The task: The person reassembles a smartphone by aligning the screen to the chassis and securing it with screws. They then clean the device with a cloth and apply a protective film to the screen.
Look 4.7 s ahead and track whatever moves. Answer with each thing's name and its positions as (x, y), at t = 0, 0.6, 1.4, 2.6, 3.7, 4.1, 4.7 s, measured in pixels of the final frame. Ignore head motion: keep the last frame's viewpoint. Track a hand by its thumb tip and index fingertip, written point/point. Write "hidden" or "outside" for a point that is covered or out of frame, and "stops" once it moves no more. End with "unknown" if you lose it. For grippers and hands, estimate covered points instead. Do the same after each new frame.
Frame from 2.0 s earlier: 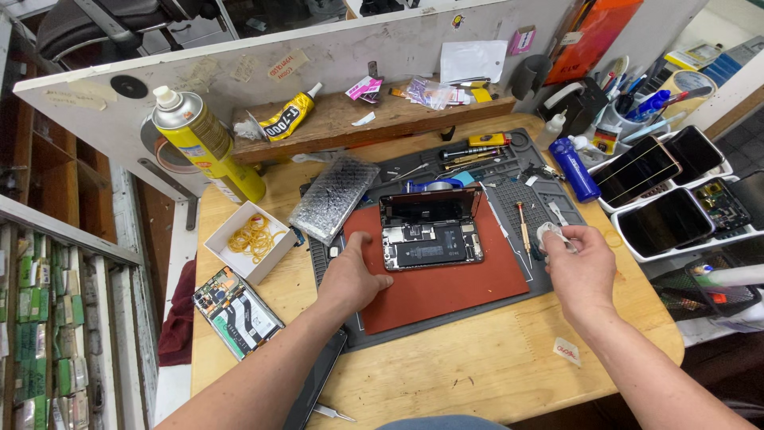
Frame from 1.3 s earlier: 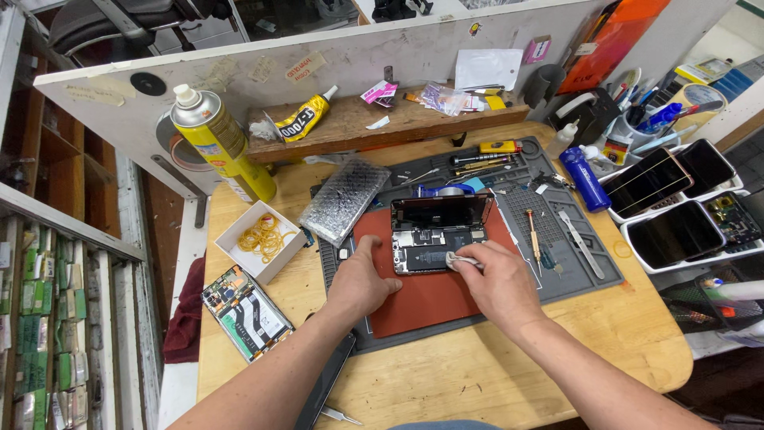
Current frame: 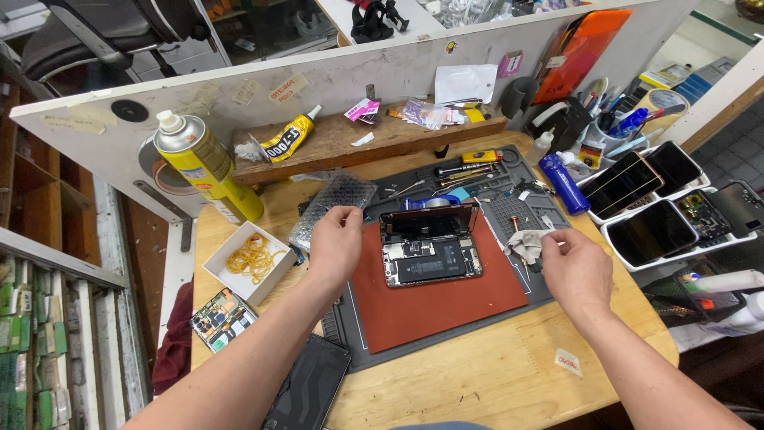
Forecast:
black smartphone with hinged-open screen: (431, 251) (427, 246) (430, 258) (433, 268) (427, 261) (413, 258) (432, 245)
white cleaning cloth: (528, 244) (528, 244) (528, 244) (427, 246) (552, 305) stops
left hand: (356, 214)/(357, 217) (382, 199)/(377, 212) (400, 295)/(396, 244) (407, 306)/(393, 232) (404, 289)/(411, 208) (385, 281)/(400, 192) (373, 165)/(422, 164)
right hand: (545, 240)/(548, 242) (465, 215)/(461, 185) (478, 277)/(476, 267) (422, 283)/(413, 278) (440, 297)/(429, 223) (425, 294)/(413, 227) (413, 272)/(440, 239)

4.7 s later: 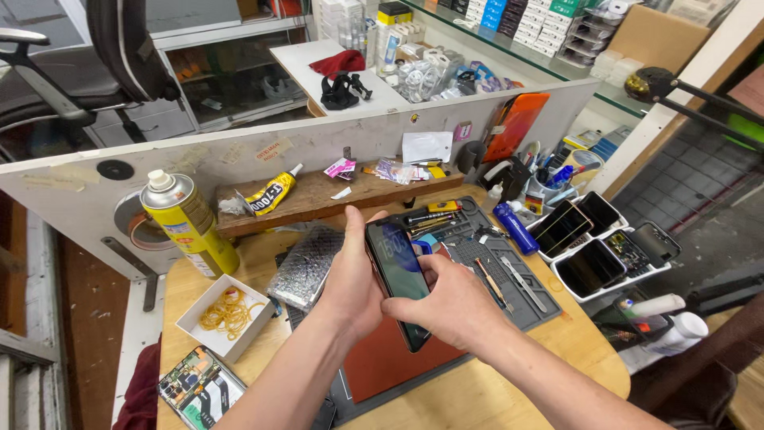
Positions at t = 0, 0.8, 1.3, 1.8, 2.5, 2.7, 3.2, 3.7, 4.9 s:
black smartphone with hinged-open screen: (401, 281) (385, 269) (406, 267) (410, 266) (412, 269) (411, 273) (407, 270) (406, 269) (381, 313)
left hand: (347, 211)/(389, 211) (333, 203)/(370, 197) (346, 191)/(393, 188) (337, 183)/(388, 187) (349, 183)/(397, 192) (352, 193)/(393, 195) (343, 191)/(398, 198) (339, 197)/(393, 208) (342, 311)/(352, 302)
right hand: (385, 307)/(408, 277) (379, 304)/(398, 244) (405, 300)/(408, 226) (412, 294)/(405, 231) (413, 295)/(409, 234) (416, 295)/(410, 242) (446, 255)/(417, 243) (423, 271)/(415, 242) (410, 346)/(383, 284)

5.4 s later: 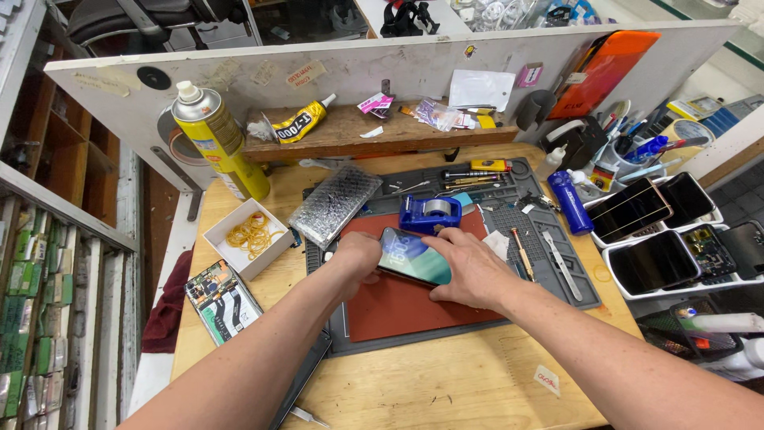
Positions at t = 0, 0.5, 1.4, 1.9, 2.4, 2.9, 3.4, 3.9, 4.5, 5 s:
left hand: (373, 248)/(383, 242) (360, 253)/(374, 251) (376, 269)/(367, 272) (373, 264)/(366, 268) (309, 253)/(312, 250) (295, 266)/(297, 263) (292, 266)/(293, 259) (284, 271)/(288, 261) (386, 196)/(383, 208) (386, 197)/(380, 209)
right hand: (434, 299)/(426, 234) (435, 293)/(434, 239) (444, 241)/(445, 244) (443, 237)/(446, 241) (445, 232)/(447, 236) (448, 231)/(450, 235) (449, 229)/(451, 235) (448, 229)/(450, 235) (456, 224)/(454, 231) (488, 214)/(473, 226)

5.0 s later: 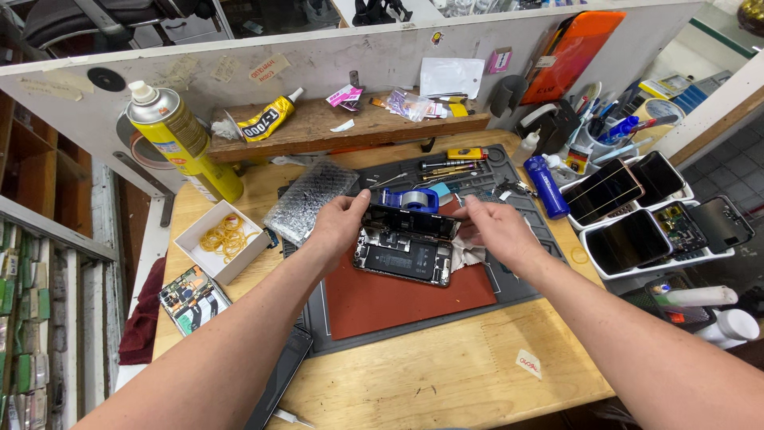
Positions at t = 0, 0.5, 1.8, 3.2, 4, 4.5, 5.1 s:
black smartphone with hinged-open screen: (405, 251) (403, 251) (404, 256) (397, 225) (420, 195) stops
white cleaning cloth: (467, 251) (473, 242) (503, 215) (503, 215) (503, 215) (503, 215) hidden
left hand: (366, 192)/(362, 205) (366, 193)/(362, 208) (361, 206)/(367, 214) (337, 144)/(388, 159) (363, 88)/(428, 107) (350, 88)/(419, 103) (341, 94)/(417, 107)
right hand: (469, 204)/(456, 217) (483, 240)/(485, 238) (440, 283)/(438, 261) (385, 267)/(412, 208) (399, 245)/(443, 155) (397, 245)/(445, 161) (410, 250)/(447, 163)

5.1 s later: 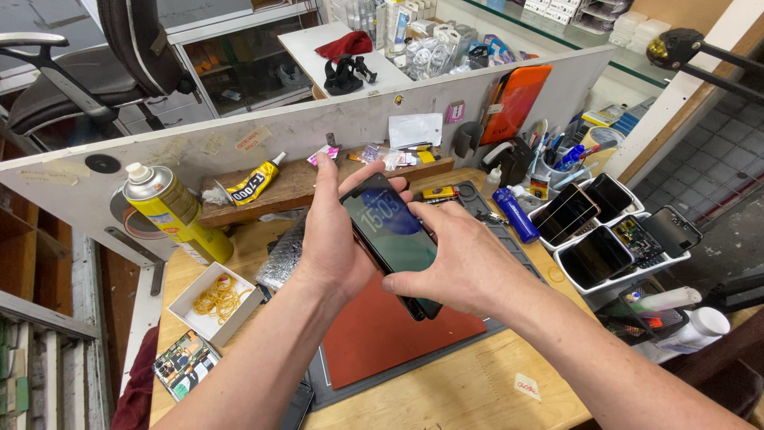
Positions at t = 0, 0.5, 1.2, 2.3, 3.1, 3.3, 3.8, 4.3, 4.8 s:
black smartphone with hinged-open screen: (393, 241) (397, 251) (406, 243) (401, 236) (422, 254) (421, 274) (418, 282) stops
left hand: (315, 158)/(383, 161) (341, 153)/(385, 170) (372, 191)/(387, 172) (361, 200)/(367, 204) (410, 228)/(409, 216) (423, 237)/(429, 240) (410, 253)/(418, 251) (401, 252)/(409, 255) (400, 249)/(407, 252)
right hand: (392, 289)/(416, 205) (386, 286)/(389, 221) (421, 229)/(413, 238) (454, 222)/(440, 227) (438, 243)/(437, 232) (433, 259)/(430, 247) (429, 259)/(431, 259) (429, 263)/(433, 262) (436, 264)/(439, 264)

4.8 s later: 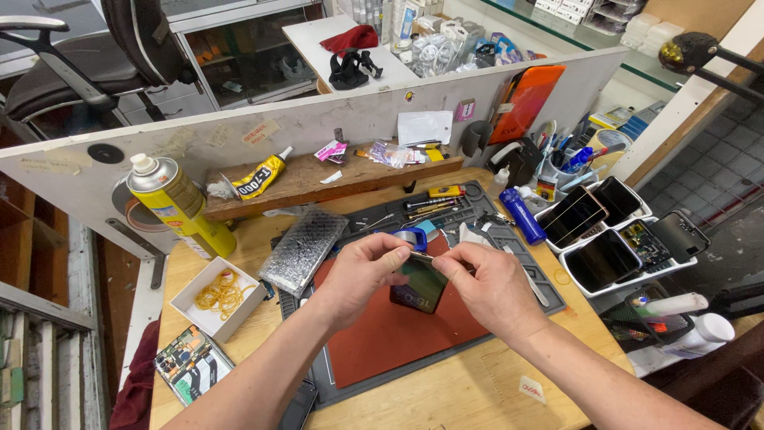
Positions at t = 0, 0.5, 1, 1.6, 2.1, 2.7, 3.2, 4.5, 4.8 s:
black smartphone with hinged-open screen: (418, 283) (419, 274) (421, 276) (403, 281) (404, 287) (409, 284) (411, 284) (428, 280) (421, 254)
left hand: (405, 247)/(412, 251) (406, 246)/(412, 249) (420, 253)/(422, 255) (386, 261)/(398, 261) (395, 274)/(402, 274) (392, 266)/(399, 269) (405, 280)/(404, 271) (413, 256)/(425, 267) (397, 240)/(421, 246)
right hand: (440, 264)/(443, 264) (436, 262)/(431, 251) (432, 256)/(429, 257) (418, 275)/(413, 264) (405, 280)/(406, 276) (425, 282)/(422, 275) (419, 282)/(412, 275) (447, 211)/(441, 229) (448, 224)/(435, 237)

